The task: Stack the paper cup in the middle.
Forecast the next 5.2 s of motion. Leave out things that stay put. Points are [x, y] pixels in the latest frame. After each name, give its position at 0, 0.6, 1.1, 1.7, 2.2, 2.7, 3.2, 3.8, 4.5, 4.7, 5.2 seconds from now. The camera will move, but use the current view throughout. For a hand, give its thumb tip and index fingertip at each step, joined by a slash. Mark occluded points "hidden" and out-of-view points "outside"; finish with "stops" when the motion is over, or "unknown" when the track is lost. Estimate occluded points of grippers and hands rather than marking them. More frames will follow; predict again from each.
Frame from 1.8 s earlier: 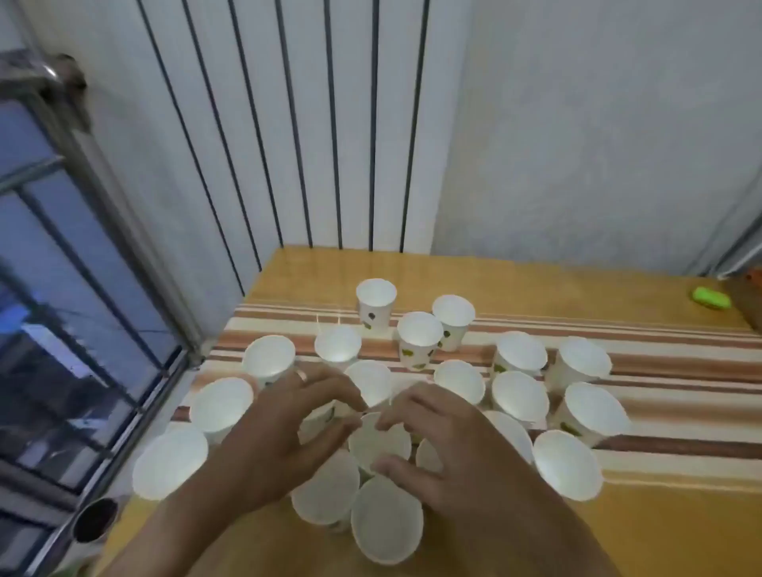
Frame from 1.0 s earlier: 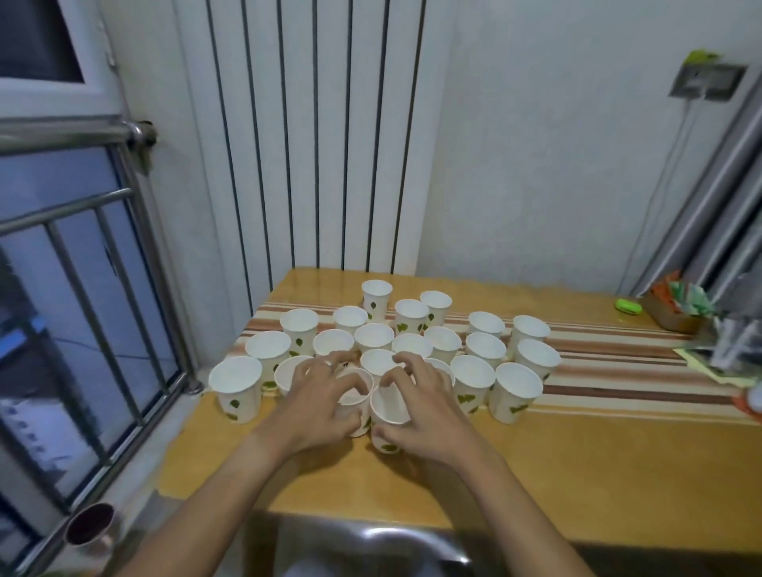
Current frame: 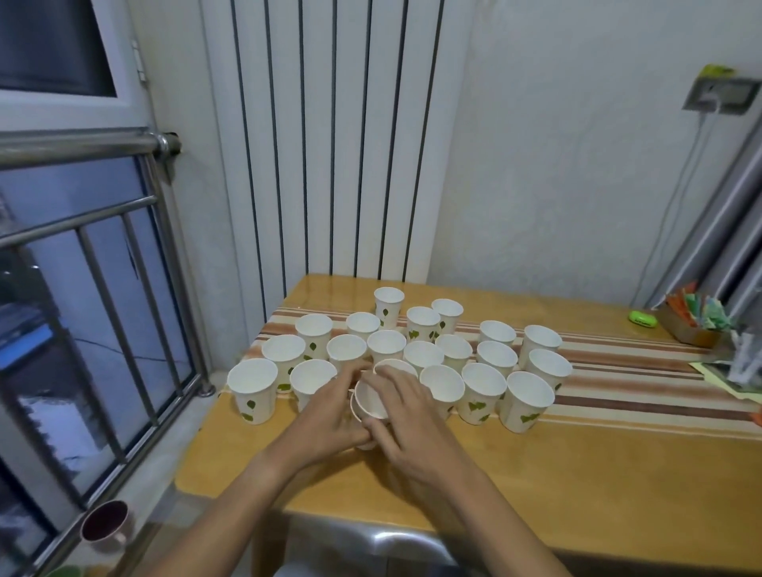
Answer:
white paper cup with green leaf print: [364, 422] [373, 423] [377, 421] [365, 434] [359, 434] [355, 440] [321, 442] [305, 442] [318, 436] [319, 436] [368, 412]
white paper cup with green leaf print: [442, 389] [435, 388] [428, 360] [369, 402] [365, 401] hidden hidden hidden hidden hidden hidden
white paper cup with green leaf print: [396, 370] [396, 370] [396, 370] [396, 370] [397, 377] [360, 393] [326, 402] [310, 403] hidden hidden hidden
white paper cup with green leaf print: [312, 382] [312, 382] [312, 382] [312, 382] [312, 382] [312, 382] [312, 382] [327, 376] [319, 394] [323, 398] [368, 379]
left hand: [384, 428]/[376, 365] [389, 422]/[372, 379] [394, 426]/[377, 378] [385, 426]/[377, 384] [378, 433]/[364, 386] [379, 432]/[353, 362] [337, 433]/[317, 380] [323, 434]/[302, 384] [337, 426]/[314, 362] [334, 428]/[320, 373] [301, 410]/[293, 366]
right hand: [368, 415]/[364, 376] [421, 388]/[424, 380] [433, 374]/[429, 367] [386, 404]/[375, 402] [408, 387]/[405, 387] [374, 400]/[370, 407] [371, 383]/[362, 379] [338, 387]/[341, 390] [328, 405]/[335, 397] [318, 418]/[331, 379] [347, 405]/[378, 364]

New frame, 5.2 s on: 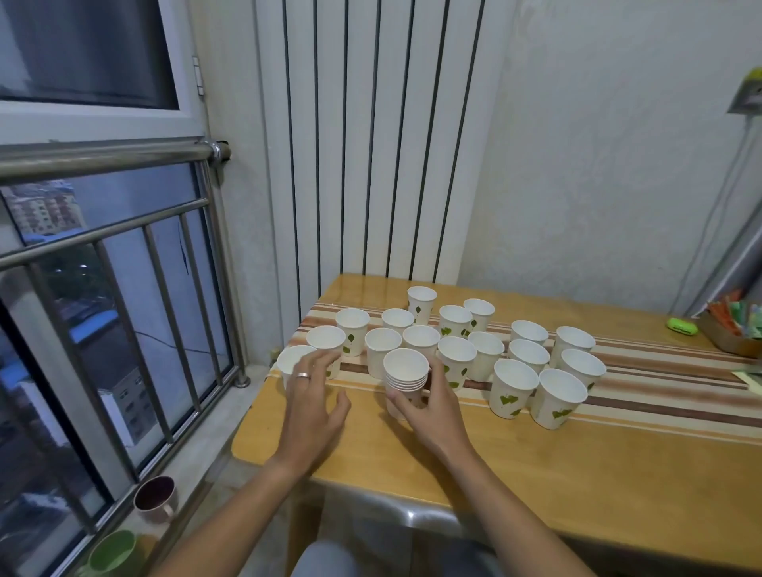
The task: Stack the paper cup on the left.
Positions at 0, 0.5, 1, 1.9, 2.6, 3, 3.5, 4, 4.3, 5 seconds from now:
white paper cup with green leaf print: [294, 365] [304, 370] [383, 322] [404, 357] [407, 357] hidden hidden hidden hidden hidden
white paper cup with green leaf print: [326, 345] [326, 345] [326, 345] [332, 345] [375, 315] [407, 348] [409, 352] [409, 353] hidden hidden
white paper cup with green leaf print: [381, 350] [381, 350] [381, 350] [381, 350] [381, 350] [381, 350] [381, 350] [363, 327] [402, 322] [401, 344]
left hand: [343, 393]/[337, 352] [319, 380]/[302, 367] [391, 340]/[373, 320] [349, 358]/[330, 332] [381, 332]/[359, 312] [408, 366]/[397, 346] [361, 362]/[372, 337] [366, 335]/[361, 335] [403, 330]/[394, 322] [378, 331]/[380, 327]

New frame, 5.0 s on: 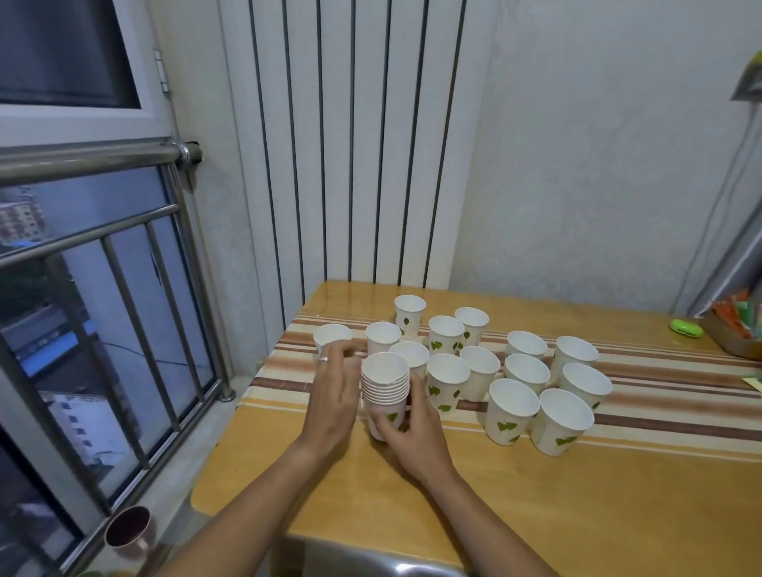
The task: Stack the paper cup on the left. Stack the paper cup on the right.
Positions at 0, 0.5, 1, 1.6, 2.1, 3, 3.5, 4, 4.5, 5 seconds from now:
white paper cup with green leaf print: [385, 416] [384, 413] [384, 415] [383, 421] [349, 411] [351, 403] [347, 393] [347, 392] [350, 393] [362, 404]
white paper cup with green leaf print: [331, 339] [332, 347] [362, 317] [385, 368] [355, 362] hidden hidden hidden hidden hidden
white paper cup with green leaf print: [411, 356] [411, 356] [411, 356] [411, 356] [406, 362] [368, 338] [360, 338] [360, 335] hidden hidden
white paper cup with green leaf print: [382, 337] [382, 337] [382, 337] [382, 337] [382, 337] [382, 337] [382, 337] [384, 323] [358, 324] [379, 349]
white paper cup with green leaf print: [446, 381] [446, 381] [446, 381] [446, 381] [446, 381] [446, 381] [446, 381] [446, 381] [446, 381] [435, 356]
left hand: [357, 356]/[361, 349] [335, 355]/[334, 355] [366, 326]/[355, 319] [393, 391]/[380, 365] [367, 387]/[349, 354] [378, 375]/[351, 333] [367, 361]/[349, 326] [368, 358]/[348, 322] [375, 362]/[349, 315] [389, 374]/[371, 333]
right hand: [370, 409]/[396, 367] [369, 401]/[396, 359] [368, 405]/[394, 362] [372, 414]/[392, 367] [406, 382]/[405, 358] [385, 347]/[377, 340] [395, 350]/[384, 332] [393, 334]/[386, 333] [380, 324]/[369, 324] [433, 356]/[437, 350]

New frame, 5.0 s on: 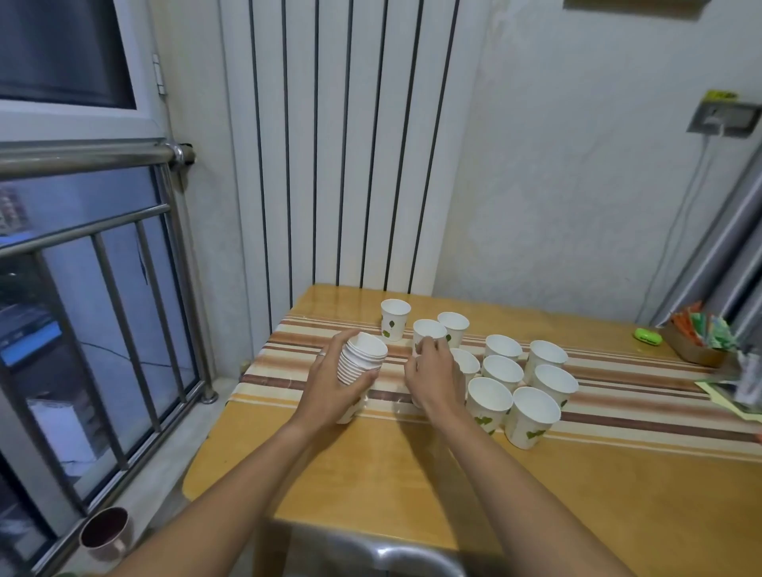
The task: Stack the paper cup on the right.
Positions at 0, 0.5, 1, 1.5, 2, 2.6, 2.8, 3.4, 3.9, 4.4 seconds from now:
white paper cup with green leaf print: [350, 399] [353, 398] [355, 394] [375, 398] [386, 403] [383, 403] [387, 394] [387, 389] [383, 384] [386, 382]
white paper cup with green leaf print: [420, 351] [410, 328] [389, 333] [407, 359] [422, 364] hidden hidden hidden hidden hidden
white paper cup with green leaf print: [487, 404] [487, 404] [487, 404] [487, 404] [510, 377] [404, 356] [407, 345] [414, 342] [412, 339] hidden
white paper cup with green leaf print: [466, 369] [466, 369] [466, 369] [466, 369] [466, 369] [466, 369] [466, 369] [460, 361] [441, 316] [406, 328]
left hand: [376, 371]/[360, 332] [381, 376]/[362, 328] [381, 373]/[361, 325] [400, 388]/[394, 342] [416, 394]/[406, 349] [410, 382]/[403, 340] [411, 372]/[403, 333] [412, 373]/[398, 330] [405, 369]/[394, 325] [406, 361]/[392, 316]
right hand: [417, 355]/[421, 349] [423, 331]/[422, 336] [408, 332]/[403, 335] [442, 360]/[442, 353] [471, 368]/[467, 360] [416, 361]/[407, 350] [411, 354]/[403, 340] [456, 367]/[454, 370] [453, 323]/[445, 324] [414, 336]/[409, 346]

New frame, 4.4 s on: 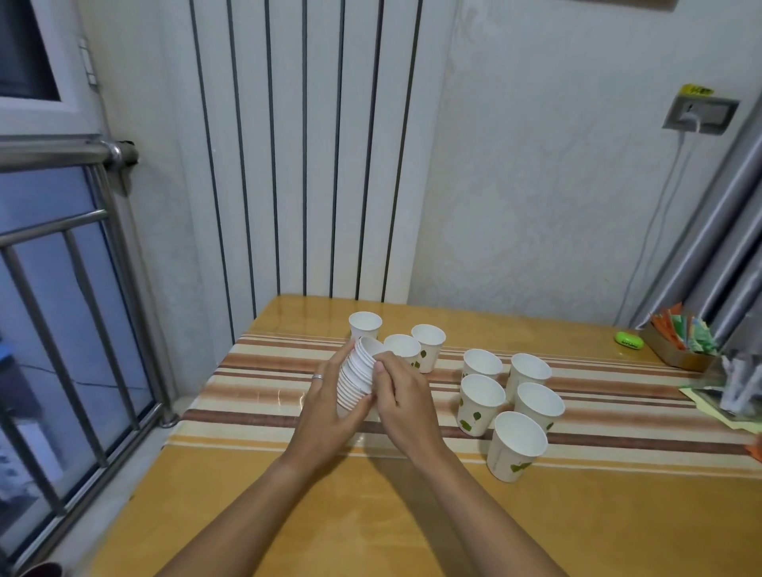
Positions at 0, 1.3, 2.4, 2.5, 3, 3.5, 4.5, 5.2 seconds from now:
white paper cup with green leaf print: [349, 418] [337, 400] [333, 398] [331, 398] [327, 394] [330, 396] [335, 396] [338, 392]
white paper cup with green leaf print: [370, 355] [354, 332] hidden hidden hidden hidden hidden hidden
white paper cup with green leaf print: [401, 350] [393, 344] [353, 331] [348, 325] [345, 317] [347, 317] hidden hidden
left hand: [372, 391]/[355, 339] [357, 371]/[334, 326] [356, 372]/[329, 321] [353, 368]/[325, 318] [350, 355]/[327, 311] [351, 357]/[329, 312] [358, 371]/[335, 321] [363, 361]/[341, 329]
right hand: [380, 363]/[374, 375] [379, 356]/[406, 349] [355, 334]/[365, 332] [371, 322]/[373, 327] [354, 336]/[390, 320] [362, 331]/[379, 324] [357, 324]/[367, 322] [371, 322]/[367, 316]

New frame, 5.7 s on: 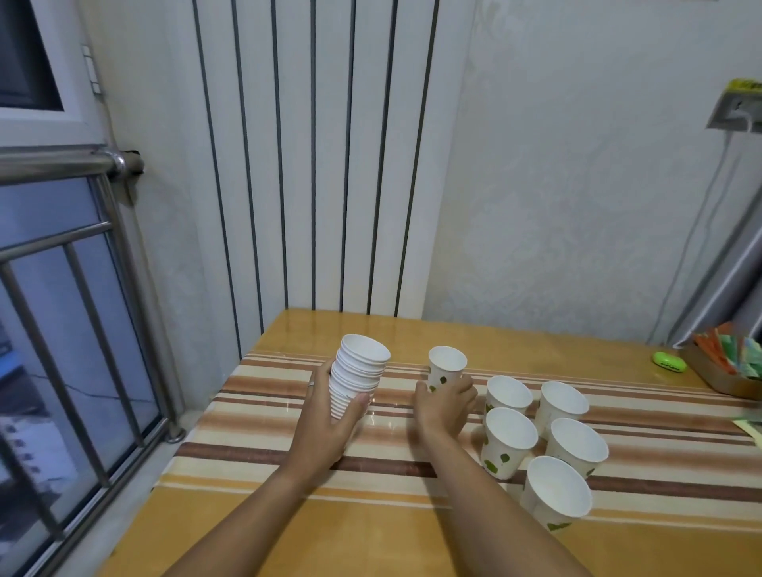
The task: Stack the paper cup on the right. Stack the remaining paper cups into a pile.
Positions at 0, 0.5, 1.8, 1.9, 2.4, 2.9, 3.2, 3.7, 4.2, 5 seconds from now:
white paper cup with green leaf print: [343, 424] [344, 424] [357, 452] [372, 461] [401, 475] [390, 468] [392, 471] [405, 481] [441, 507] [432, 510]
white paper cup with green leaf print: [445, 366] [441, 360] [382, 373] [403, 381] [442, 397] [427, 393] hidden hidden hidden hidden
white paper cup with green leaf print: [507, 441] [507, 441] [507, 441] [507, 441] [501, 429] [491, 366] [453, 369] [438, 394] [479, 415] [460, 411]
white paper cup with green leaf print: [555, 493] [555, 493] [555, 493] [555, 493] [555, 493] [555, 493] [555, 493] [555, 493] [550, 488] [548, 385]
left hand: [366, 391]/[348, 361] [367, 390]/[349, 360] [389, 436]/[365, 383] [409, 444]/[383, 390] [436, 460]/[412, 400] [420, 453]/[399, 394] [421, 454]/[403, 399] [441, 462]/[412, 382] [480, 486]/[450, 408] [464, 490]/[427, 406]
right hand: [419, 385]/[457, 382] [423, 365]/[452, 369] [407, 363]/[408, 350] [442, 370]/[451, 362] [491, 436]/[524, 412] [486, 360]/[518, 343] [454, 368]/[476, 342] [443, 395]/[444, 371] [547, 475]/[597, 460] [536, 407]/[597, 384]

